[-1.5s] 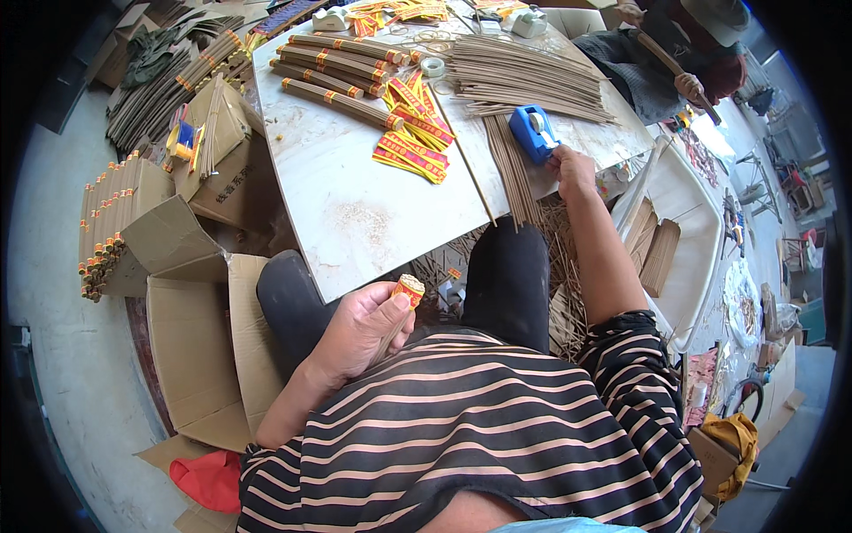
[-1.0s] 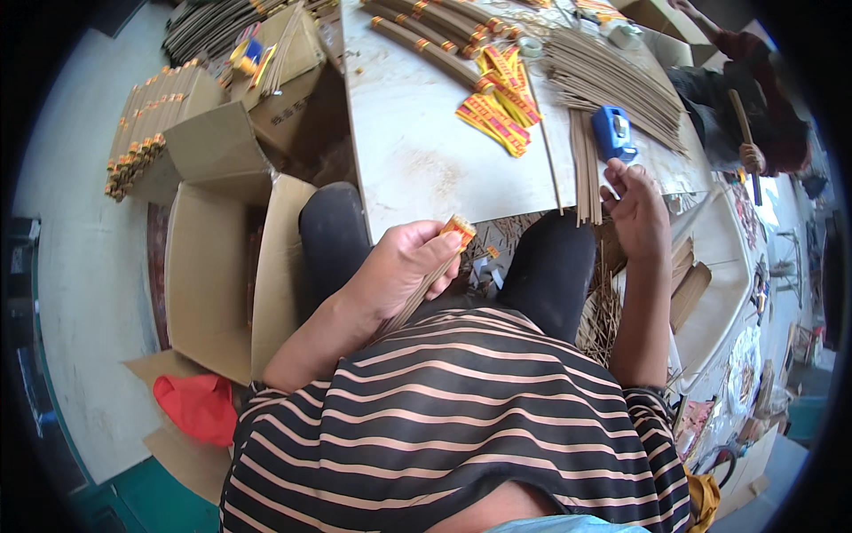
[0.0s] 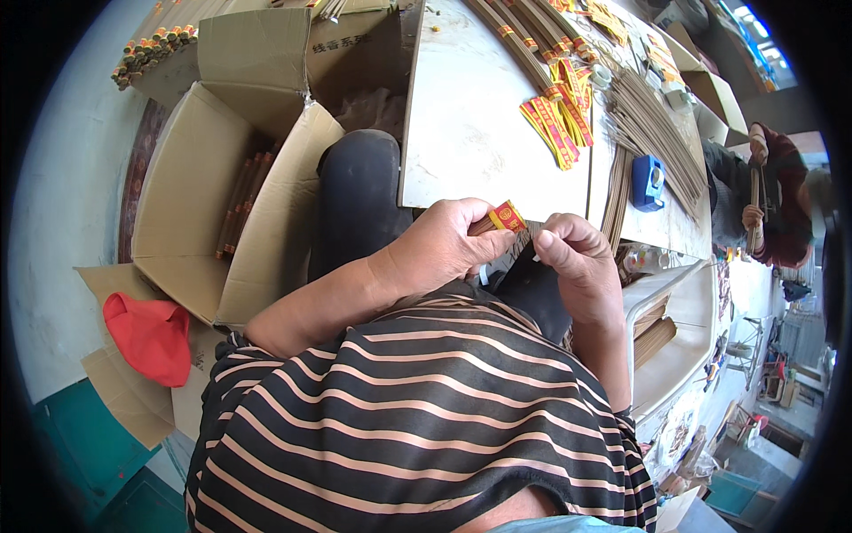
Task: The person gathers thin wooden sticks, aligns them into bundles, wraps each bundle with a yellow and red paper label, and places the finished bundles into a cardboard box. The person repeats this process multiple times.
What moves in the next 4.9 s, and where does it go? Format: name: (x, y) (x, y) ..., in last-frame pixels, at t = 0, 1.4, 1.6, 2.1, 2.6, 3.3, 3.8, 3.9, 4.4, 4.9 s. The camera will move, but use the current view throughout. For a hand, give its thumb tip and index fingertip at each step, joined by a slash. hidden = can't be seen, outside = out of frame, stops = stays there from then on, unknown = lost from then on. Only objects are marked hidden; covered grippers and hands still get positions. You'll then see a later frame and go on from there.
stick bundle with yellow and red labels: (479, 228) (482, 235) (482, 234) (484, 237) (492, 230) (473, 257) (457, 265) (457, 264) (456, 263) (460, 268)
left hand: (517, 238)/(509, 242) (512, 247)/(507, 241) (512, 246)/(507, 243) (511, 250)/(510, 243) (512, 230)/(509, 253) (506, 215)/(512, 243) (505, 205)/(511, 228) stops
right hand: (539, 238)/(543, 251) (512, 238)/(520, 246) (514, 239)/(519, 248) (512, 239)/(520, 248) (509, 241)/(523, 253) (514, 239)/(521, 248) (513, 243)/(526, 242) (513, 241)/(524, 241) (509, 238)/(529, 233) (513, 250)/(525, 226)

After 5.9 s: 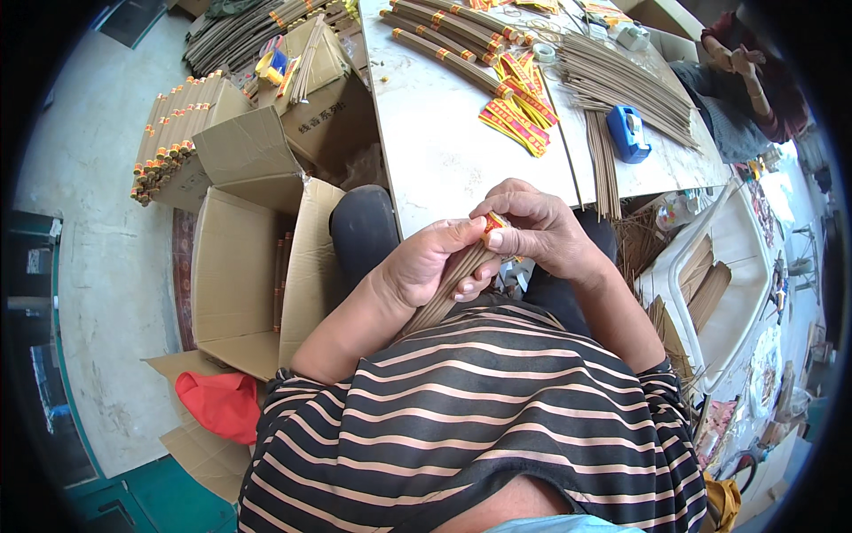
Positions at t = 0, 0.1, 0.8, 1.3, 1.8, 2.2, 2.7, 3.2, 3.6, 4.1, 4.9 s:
stick bundle with yellow and red labels: (450, 280) (450, 280) (455, 276) (449, 279) (399, 66) (420, 78) (314, 139) (271, 249) (307, 254) (310, 271) (304, 283)
left hand: (473, 214)/(495, 238) (473, 215)/(495, 239) (471, 212)/(498, 235) (462, 207)/(502, 238) outside (435, 45)/(421, 42) (264, 86)/(290, 95) (259, 218)/(266, 225) (304, 268)/(301, 260) (321, 278)/(314, 274) (323, 314)/(318, 314)
right hand: (488, 241)/(476, 214) (488, 238)/(475, 218) (502, 210)/(486, 207) (517, 220)/(498, 193) (553, 201)/(541, 197) (558, 198)/(547, 199) (540, 198)/(531, 200) (488, 199)/(486, 203) (475, 206)/(476, 206) (470, 206)/(473, 208) (464, 200)/(466, 202)

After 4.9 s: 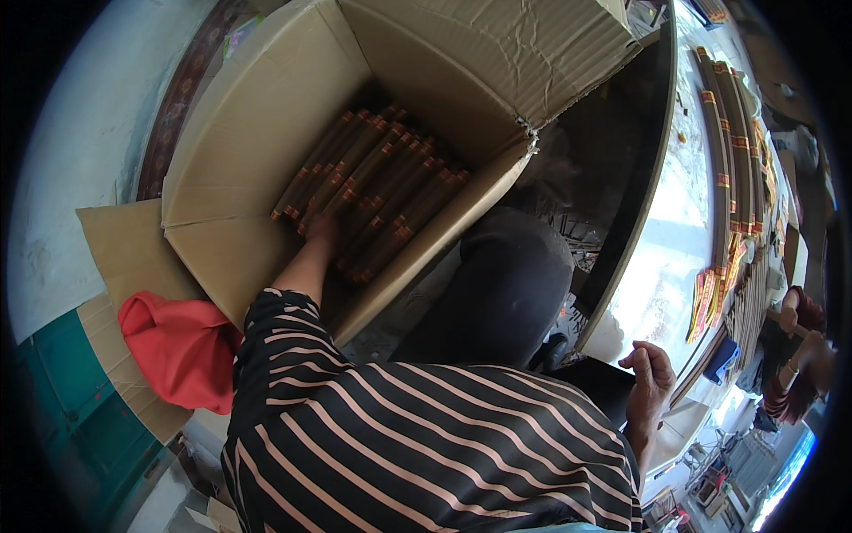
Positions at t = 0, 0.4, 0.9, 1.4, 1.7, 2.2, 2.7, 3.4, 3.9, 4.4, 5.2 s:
single thin wooden stick: hidden hidden hidden hidden hidden hidden hidden (696, 370) (651, 448) hidden hidden
left hand: (338, 224)/(332, 217) (327, 201)/(326, 187) (321, 175)/(315, 167) (477, 69)/(478, 48) (670, 292)/(675, 278) (669, 364)/(676, 344) (684, 352)/(690, 344) (677, 346)/(683, 336) (683, 356)/(687, 342) (685, 363)/(685, 344) (710, 350)/(703, 356)
right hand: (640, 351)/(635, 344) (646, 356)/(641, 350) (648, 361)/(644, 354) (693, 375)/(700, 370) (691, 397)/(695, 396) (706, 390)/(715, 388) (700, 379)/(698, 375) (699, 373)/(692, 378) (623, 482)/(618, 486) (685, 389)/(666, 381) (695, 392)/(685, 402)

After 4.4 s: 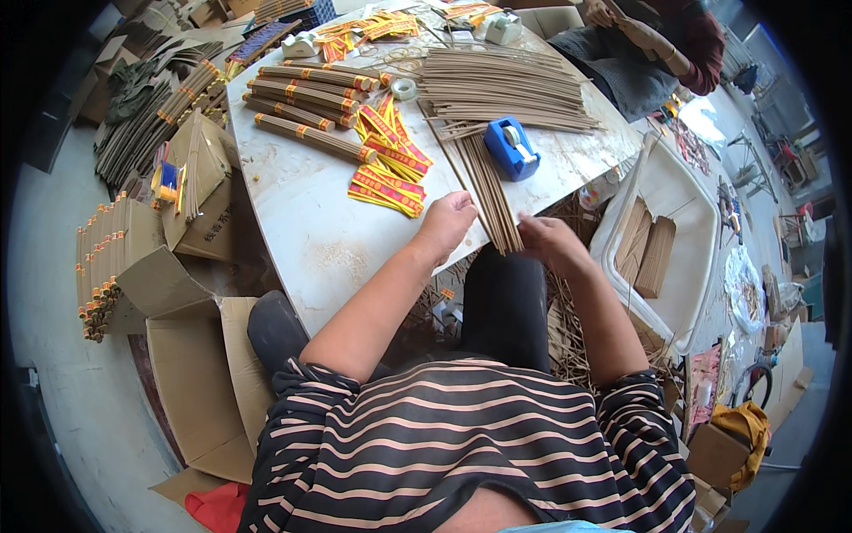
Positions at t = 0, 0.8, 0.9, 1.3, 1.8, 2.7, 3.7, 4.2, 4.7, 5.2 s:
bunch of thin wooden sticks: (490, 193) (471, 175) (466, 177) (464, 204) (450, 212) (363, 221) (361, 216) (359, 219) (361, 224) (270, 193)
handful of thin wooden sticks: hidden hidden hidden hidden hidden hidden (489, 77) (493, 76) (490, 56) (324, 146)
left hand: (476, 210)/(471, 197) (473, 170)/(481, 180) (468, 156)/(477, 165) (458, 151)/(463, 160) (424, 130)/(427, 158) (339, 182)/(348, 201) (352, 189)/(363, 206) (353, 192)/(363, 208) (347, 191)/(360, 206) (275, 182)/(297, 165)
right hand: (520, 214)/(512, 231) (471, 220)/(474, 240) (466, 222)/(467, 243) (477, 248)/(477, 278) (510, 318)/(515, 351) (531, 114)/(524, 93) (533, 109)/(533, 102) (534, 100)/(526, 87) (524, 70)/(526, 59) (341, 220)/(345, 222)

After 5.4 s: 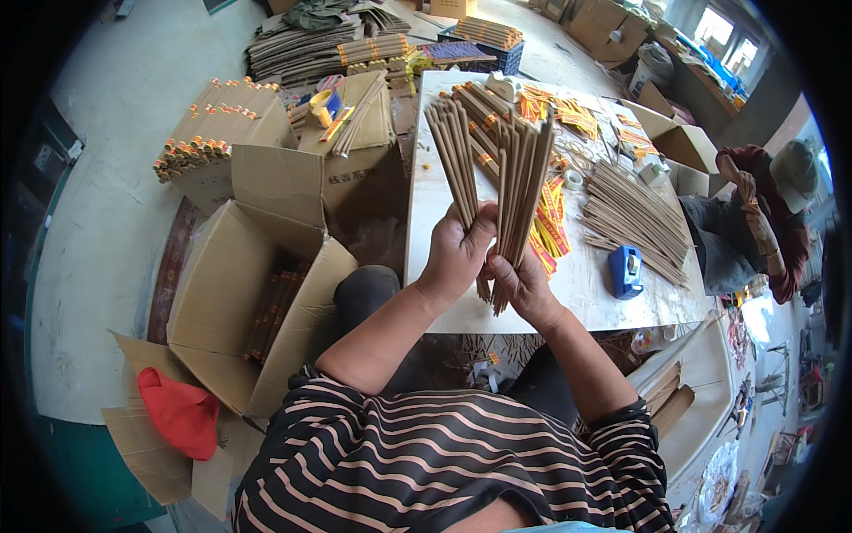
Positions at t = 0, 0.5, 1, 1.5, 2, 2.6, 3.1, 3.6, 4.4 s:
bunch of thin wooden sticks: (465, 200) (463, 221) (473, 228) (485, 229) (492, 223) (473, 216) (460, 262) stops
left hand: (492, 211)/(497, 210) (494, 236)/(496, 228) (495, 244)/(493, 237) (515, 245)/(509, 233) (521, 244)/(519, 231) (490, 184)/(495, 194) (458, 180)/(453, 196) (466, 199)/(464, 217) (457, 199)/(453, 219)
right hand: (493, 260)/(486, 239) (486, 268)/(484, 242) (485, 267)/(487, 237) (480, 267)/(487, 235) (468, 280)/(473, 252) (467, 291)/(473, 287) (466, 324)/(468, 320) (461, 334)/(470, 337) (466, 332)/(473, 331)

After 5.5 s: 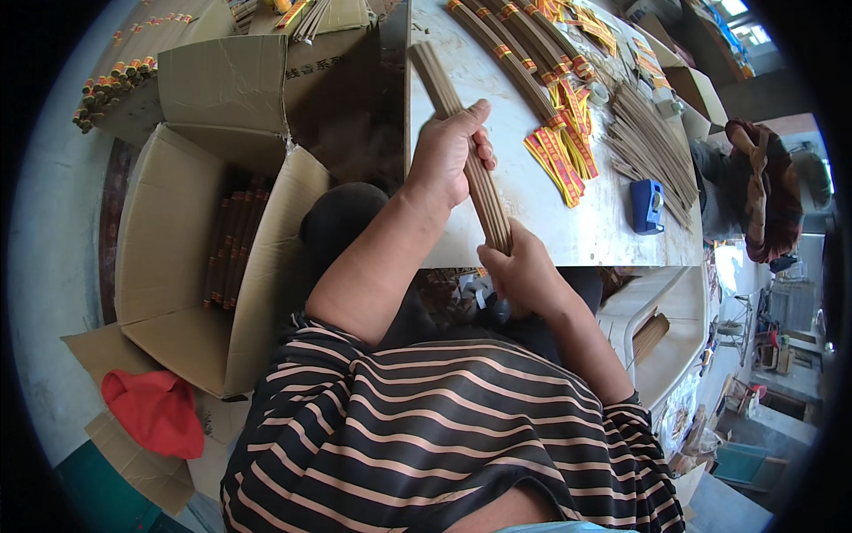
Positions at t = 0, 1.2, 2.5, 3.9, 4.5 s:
bunch of thin wooden sticks: (475, 171) (484, 181) (479, 152) (474, 152) (479, 156)
single thin wooden stick: hidden hidden hidden (614, 188) (621, 204)
left hand: (483, 100)/(476, 120) (491, 108)/(482, 124) (490, 102)/(489, 126) (479, 96)/(464, 120) (498, 114)/(483, 125)
right hand: (482, 252)/(493, 251) (482, 265)/(491, 261) (509, 210)/(516, 212) (615, 229)/(619, 239) (475, 229)/(488, 238)

